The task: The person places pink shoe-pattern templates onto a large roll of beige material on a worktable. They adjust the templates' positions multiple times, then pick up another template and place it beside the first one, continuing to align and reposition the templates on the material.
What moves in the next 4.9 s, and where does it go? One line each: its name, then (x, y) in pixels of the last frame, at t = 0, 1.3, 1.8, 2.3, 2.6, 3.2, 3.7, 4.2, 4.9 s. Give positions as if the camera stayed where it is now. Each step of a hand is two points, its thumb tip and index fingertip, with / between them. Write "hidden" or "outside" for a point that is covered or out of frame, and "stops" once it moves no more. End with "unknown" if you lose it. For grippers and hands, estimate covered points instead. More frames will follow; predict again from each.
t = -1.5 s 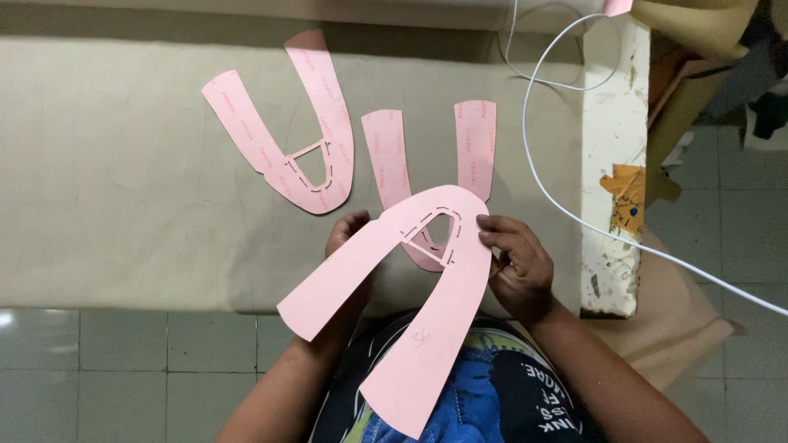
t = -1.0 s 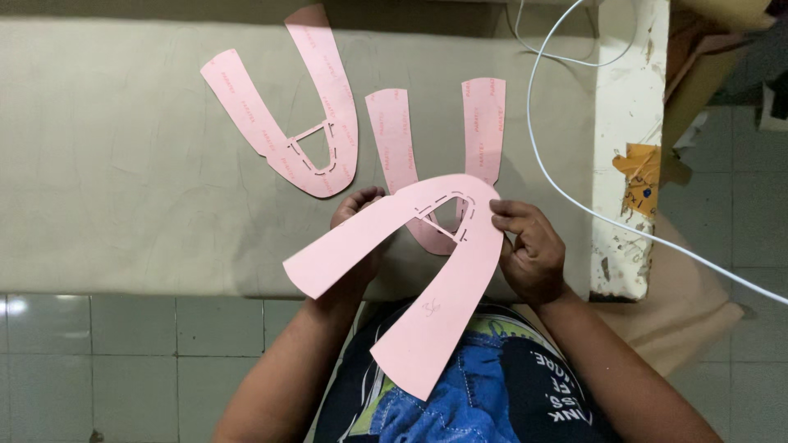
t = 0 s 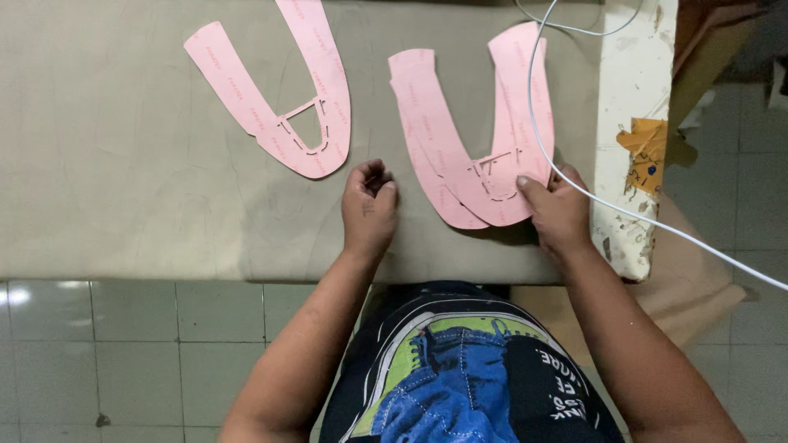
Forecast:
pink U-shaped shoe template: (529, 129) (520, 166) (294, 90) stops
pink U-shaped shoe template: (420, 160) (420, 160) (431, 135) (427, 141) (426, 146) (425, 147) (425, 147) (427, 151) (430, 150)
thin yellowish marking pen: hidden hidden hidden (556, 62) (560, 69) (566, 68) (565, 67) (566, 68) (582, 78)
left hand: (388, 184)/(379, 163) (420, 220)/(394, 180) (270, 163)/(196, 155) (443, 233)/(413, 180) (438, 236)/(411, 182) (439, 238)/(415, 186) (437, 236)/(412, 183) (446, 246)/(412, 182) (445, 241)/(417, 186)
right hand: (518, 176)/(525, 164) (539, 211)/(534, 194) (517, 78)/(541, 32) (526, 78)/(542, 47) (529, 82)/(540, 53) (533, 84)/(541, 55) (533, 85)/(546, 58) (536, 88)/(551, 64) (541, 113)/(557, 52)

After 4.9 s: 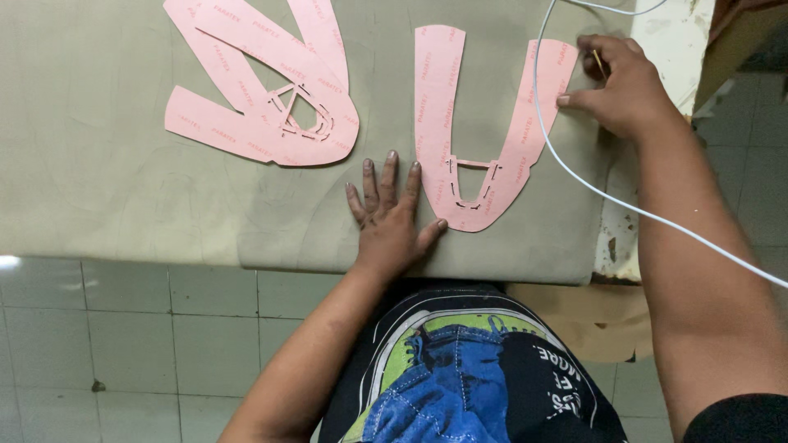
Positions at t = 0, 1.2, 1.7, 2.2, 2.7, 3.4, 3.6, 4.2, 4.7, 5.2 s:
pink U-shaped shoe template: (288, 62) (288, 62) (288, 62) (261, 119) (453, 205) (634, 111) (636, 115) (626, 120) (620, 111) (612, 117)
pink U-shaped shoe template: (433, 133) (464, 151) (455, 149) stops
thin yellowish marking pen: (600, 64) (638, 92) hidden hidden hidden hidden hidden hidden hidden hidden
left hand: (443, 228)/(418, 169) (483, 252)/(455, 199) (402, 263)/(382, 223) (305, 223)/(295, 203) (339, 222)/(338, 184) (493, 237)/(492, 185) (485, 228)/(481, 177) (490, 227)/(487, 186) (494, 206)/(492, 173) (479, 205)/(491, 183)
right hand: (552, 99)/(575, 33) (588, 124)/(609, 53) (565, 172)/(609, 103) (490, 286)/(488, 262) (534, 298)/(532, 248) (654, 214)/(656, 199) (645, 213)/(661, 191) (644, 215)/(660, 198) (645, 206)/(652, 191) (639, 209)/(647, 194)

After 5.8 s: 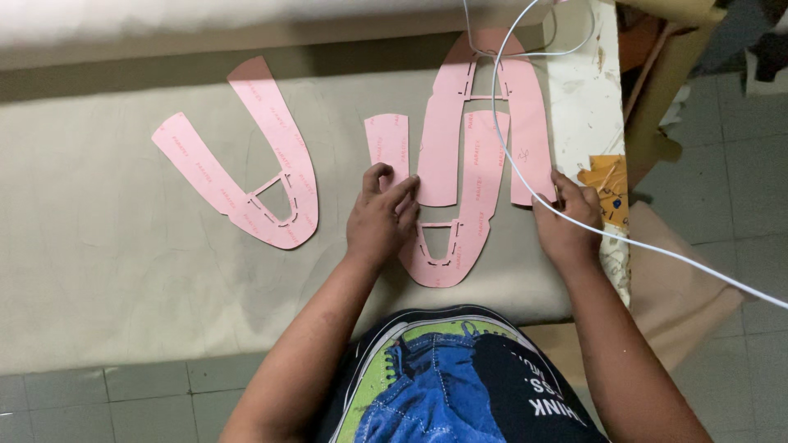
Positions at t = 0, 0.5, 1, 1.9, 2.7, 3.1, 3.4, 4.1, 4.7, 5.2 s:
pink U-shaped shoe template: (393, 160) (393, 160) (393, 160) (393, 160) (372, 212) (363, 236) (358, 250) (338, 276) (328, 286) (328, 286)
left hand: (414, 207)/(415, 182) (418, 203)/(418, 175) (420, 203)/(420, 175) (414, 205)/(411, 176) (377, 268)/(360, 229) (378, 286)/(358, 244) (381, 290)/(361, 247) (380, 288)/(361, 246) (408, 246)/(395, 214) (414, 237)/(405, 208)
right hand: (536, 200)/(555, 175) (544, 208)/(563, 187) (558, 211)/(584, 190) (512, 224)/(516, 212) (468, 243)/(475, 213) (462, 259)/(472, 237) (460, 260)/(464, 246) (467, 261)/(467, 250) (494, 229)/(535, 205) (500, 223)/(541, 204)

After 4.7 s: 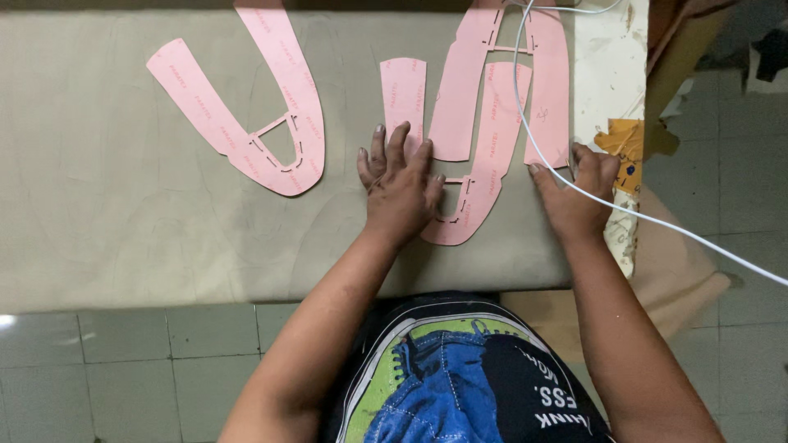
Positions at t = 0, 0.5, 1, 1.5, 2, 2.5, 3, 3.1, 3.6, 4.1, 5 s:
pink U-shaped shoe template: (405, 121) (405, 121) (405, 121) (418, 169) (411, 176) (409, 169) (408, 171) (408, 171) (412, 172) (419, 176) (421, 167)
left hand: (438, 181)/(426, 145) (444, 173)/(436, 140) (404, 191)/(400, 168) (391, 206)/(395, 196) (395, 212)/(399, 204) (396, 210)/(400, 202) (396, 215)/(399, 205) (397, 215)/(400, 206) (401, 217)/(403, 207) (425, 236)/(404, 185) (433, 222)/(442, 177)
right hand: (531, 168)/(578, 141) (539, 161)/(585, 140) (528, 184)/(545, 171) (495, 207)/(509, 186) (495, 207)/(506, 191) (498, 205)/(507, 187) (502, 206)/(508, 188) (504, 206)/(509, 188) (508, 206)/(512, 189) (507, 211)/(513, 190) (546, 184)/(576, 164)

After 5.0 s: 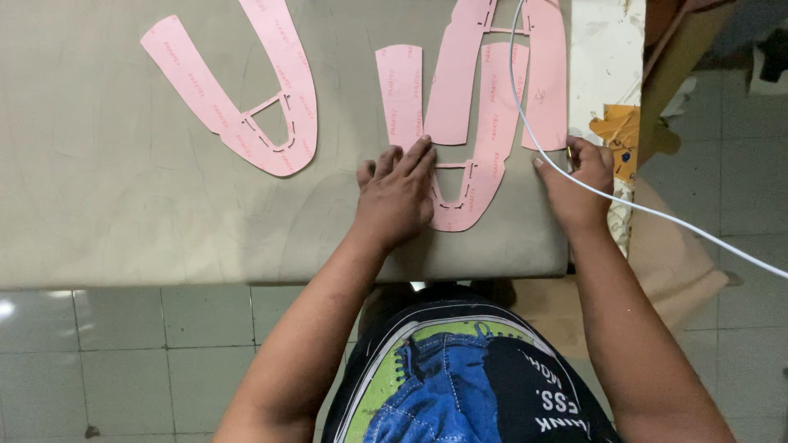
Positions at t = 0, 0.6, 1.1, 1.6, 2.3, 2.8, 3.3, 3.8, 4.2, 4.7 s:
pink U-shaped shoe template: (405, 129) (405, 129) (405, 129) (405, 129) (405, 129) (399, 149) stops
thin yellowish marking pen: hidden (586, 150) (596, 147) (593, 148) (588, 147) hidden hidden hidden (566, 151) (564, 146)
left hand: (420, 199)/(429, 151) (423, 204)/(429, 154) (423, 211)/(424, 156) (422, 211)/(423, 158) (412, 215)/(390, 165) (401, 209)/(383, 169) (398, 207)/(385, 167) (401, 206)/(387, 165) stops
right hand: (538, 162)/(570, 140) (560, 138)/(574, 139) (568, 138)/(575, 133) (564, 135)/(575, 135) (561, 137)/(573, 140) (521, 179)/(524, 174) (501, 195)/(495, 186) (517, 181)/(523, 167) (527, 153)/(569, 143) (530, 149)/(568, 145)

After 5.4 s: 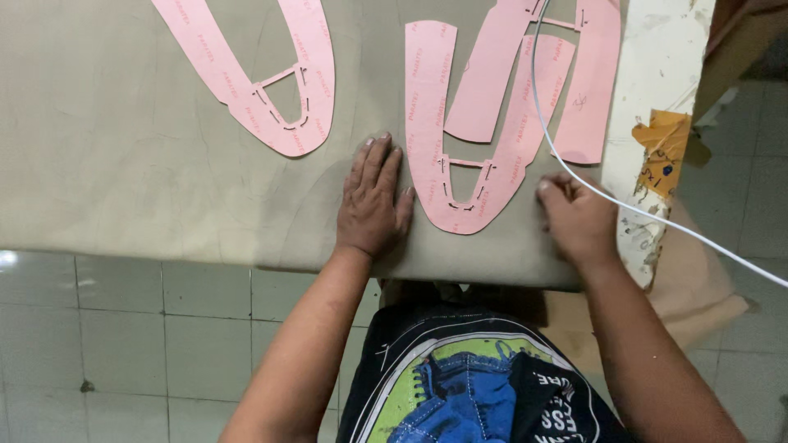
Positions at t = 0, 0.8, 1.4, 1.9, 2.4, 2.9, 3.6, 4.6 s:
pink U-shaped shoe template: (600, 54) (600, 54) (600, 54) (600, 54) (600, 54) (604, 59) (608, 51) (616, 50)
thin yellowish marking pen: hidden hidden hidden hidden hidden (594, 157) (611, 145) (622, 143)
left hand: (410, 192)/(396, 150) (398, 186)/(401, 150) (427, 226)/(405, 150) (423, 213)/(404, 149) (416, 204)/(405, 151) (424, 206)/(423, 167) (428, 203)/(426, 162) (433, 202)/(431, 160)
right hand: (549, 181)/(551, 179) (527, 194)/(520, 188) (487, 229)/(521, 171) (482, 220)/(514, 175) (498, 205)/(517, 177) (555, 159)/(610, 143) (592, 134)/(623, 113) (603, 129)/(621, 113)

